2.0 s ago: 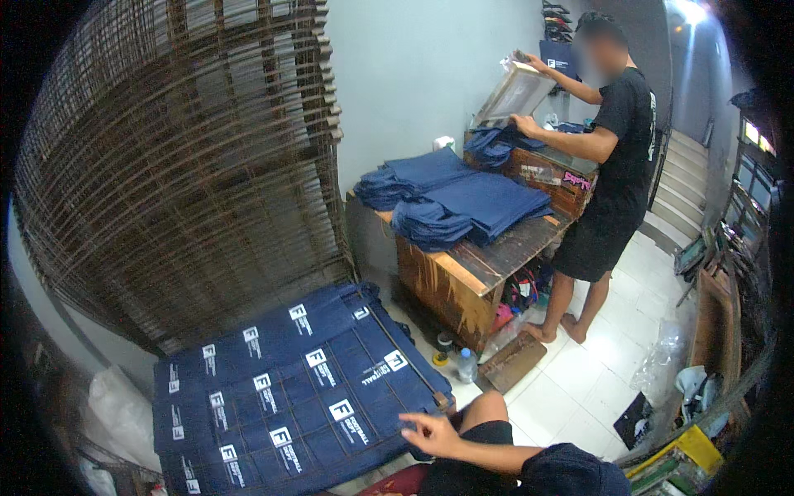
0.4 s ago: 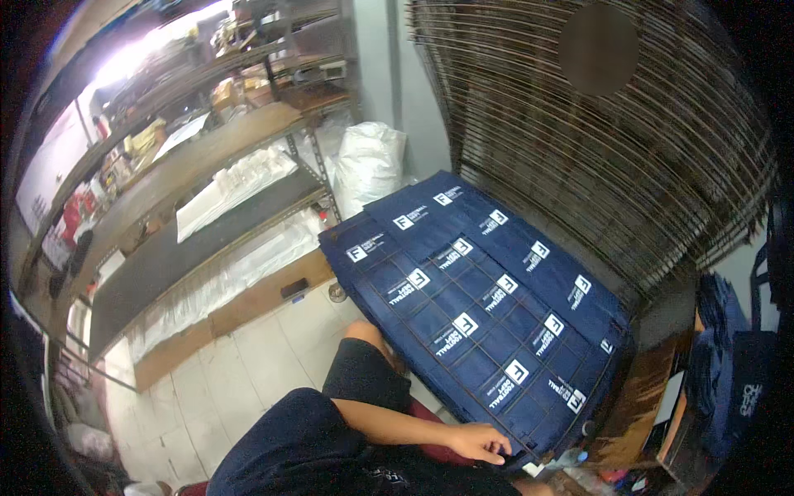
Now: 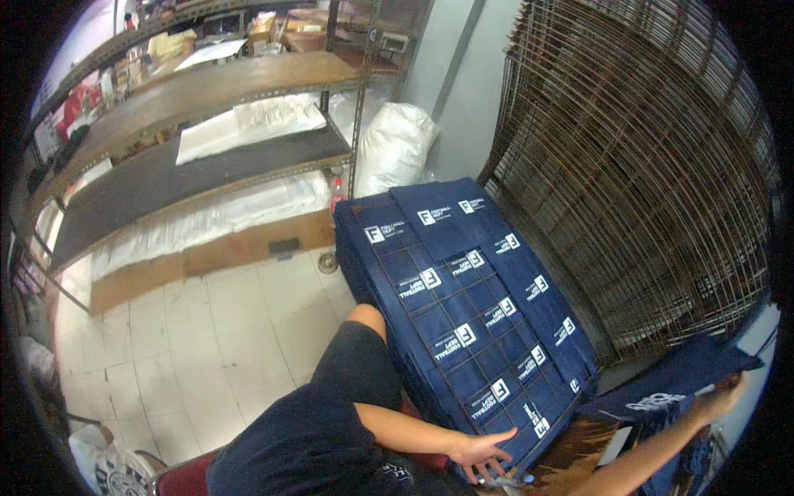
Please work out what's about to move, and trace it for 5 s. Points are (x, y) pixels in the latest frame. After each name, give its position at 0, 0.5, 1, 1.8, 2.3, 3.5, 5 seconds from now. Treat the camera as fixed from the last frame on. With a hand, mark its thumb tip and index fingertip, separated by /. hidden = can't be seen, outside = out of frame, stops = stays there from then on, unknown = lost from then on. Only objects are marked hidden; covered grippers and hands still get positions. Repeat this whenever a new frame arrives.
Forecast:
navy printed tote bag: hidden (614, 398) (582, 359) (496, 234) (465, 267) (465, 264) (476, 268)
left hand: (513, 429)/(509, 459) (537, 321)/(561, 323) (612, 271)/(623, 264) (451, 208)/(449, 195) (428, 242)/(422, 227) (422, 242)/(416, 231) (414, 437)/(430, 418)

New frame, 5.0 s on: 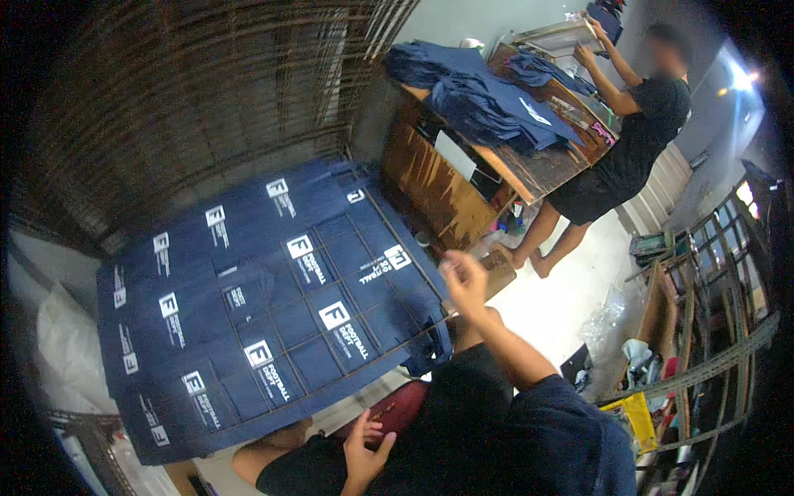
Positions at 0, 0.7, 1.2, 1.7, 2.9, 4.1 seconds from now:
navy printed tote bag: (524, 112) (539, 113) (576, 84) (556, 227) (104, 230) (85, 305)
left hand: (389, 435)/(364, 413) (338, 447)/(316, 434) (340, 433)/(319, 418) (344, 325)/(415, 294) unknown
right hand: (447, 262)/(450, 252) (507, 108)/(507, 106) (624, 49)/(622, 43) (586, 81)/(584, 59) (238, 330)/(225, 301) (289, 342)/(257, 383)

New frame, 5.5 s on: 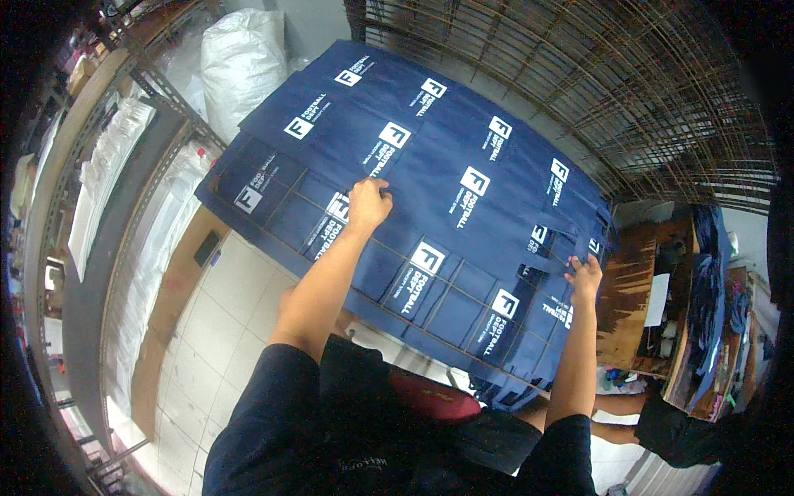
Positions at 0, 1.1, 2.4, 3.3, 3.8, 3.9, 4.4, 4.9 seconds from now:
navy printed tote bag: (718, 310) (718, 310) (740, 389) (669, 383) (651, 370) (687, 330) (551, 230) (532, 244)
left hand: (385, 194)/(385, 184) (378, 190)/(373, 172) (519, 328)/(527, 299) (682, 423)/(688, 392) (731, 385)/(737, 351) (739, 358)/(741, 328) (482, 239)/(479, 213) (468, 248)/(464, 225)
right hand: (573, 256)/(585, 251) (563, 275)/(576, 274) unknown

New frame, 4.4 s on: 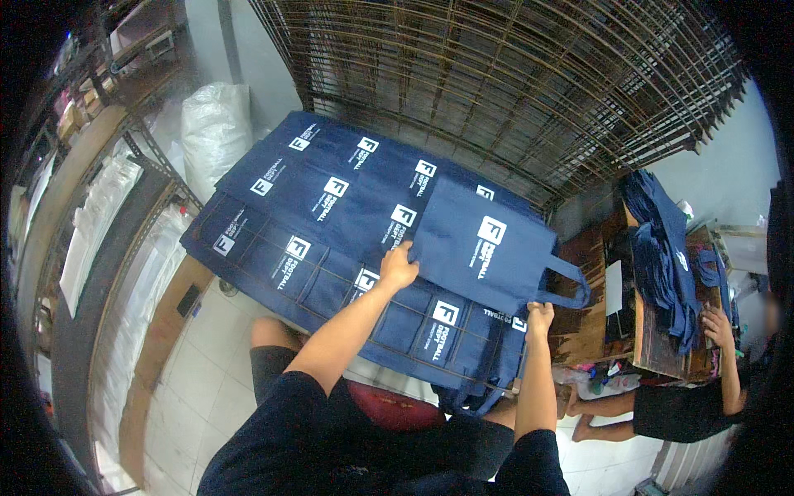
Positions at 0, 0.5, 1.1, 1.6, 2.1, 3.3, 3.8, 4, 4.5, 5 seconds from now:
navy printed tote bag: (481, 246) (469, 262) stops
navy printed tote bag: (677, 258) (677, 258) (677, 258) (677, 258) (677, 258) (678, 256) (708, 255) (725, 254) (629, 328) (434, 300)
left hand: (414, 260)/(409, 239) (407, 273)/(401, 254) (403, 271)/(398, 255) (410, 283)/(406, 256) (390, 428)/(385, 415) (409, 426)/(396, 414) (407, 426)/(394, 414) (409, 424)/(396, 412) (404, 380)/(397, 368) (342, 284)/(372, 263)
right hand: (531, 304)/(539, 298) (521, 313)/(536, 303) (513, 309)/(530, 307) (535, 316)/(543, 319) (666, 348)/(669, 348) (675, 281)/(682, 279) unknown

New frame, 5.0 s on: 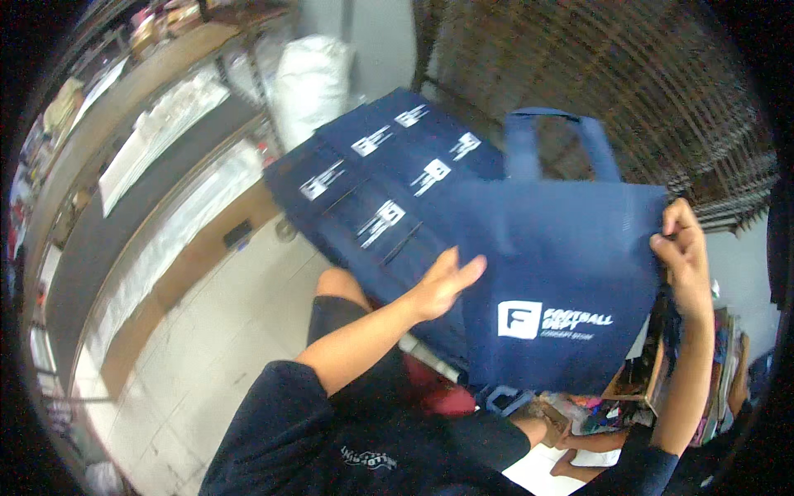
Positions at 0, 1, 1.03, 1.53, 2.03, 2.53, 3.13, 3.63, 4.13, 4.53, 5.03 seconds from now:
navy printed tote bag: (558, 283) (321, 158) (321, 168) (324, 185) (325, 187) (324, 187) (325, 177) stops
left hand: (478, 253)/(494, 243) (258, 135)/(267, 136) (260, 150)/(269, 152) (277, 192)/(264, 175) (277, 195)/(261, 180) (278, 192)/(263, 177) (271, 234)/(257, 222) (419, 405)/(425, 388) (421, 403)/(418, 391) (429, 406)/(405, 396) (444, 408)/(425, 398)
right hand: (657, 244)/(669, 231) (361, 210)/(377, 199) (355, 217)/(371, 207) (353, 226)/(373, 219) (356, 224)/(376, 214) (355, 226)/(378, 216) (518, 312)/(537, 306) (679, 396)/(684, 400) (678, 387)/(680, 394) (669, 395)/(673, 396) (657, 388)/(663, 389)

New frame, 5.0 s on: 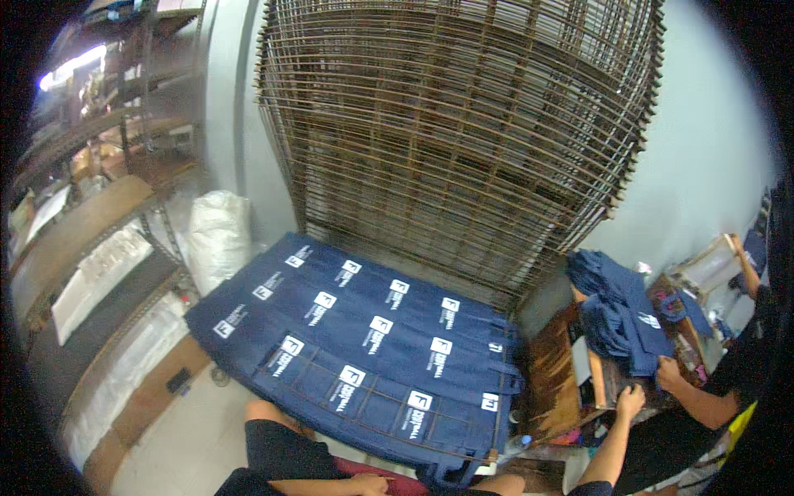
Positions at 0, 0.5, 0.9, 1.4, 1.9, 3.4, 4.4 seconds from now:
right hand: (629, 388)/(637, 385) (620, 395)/(631, 390) stops

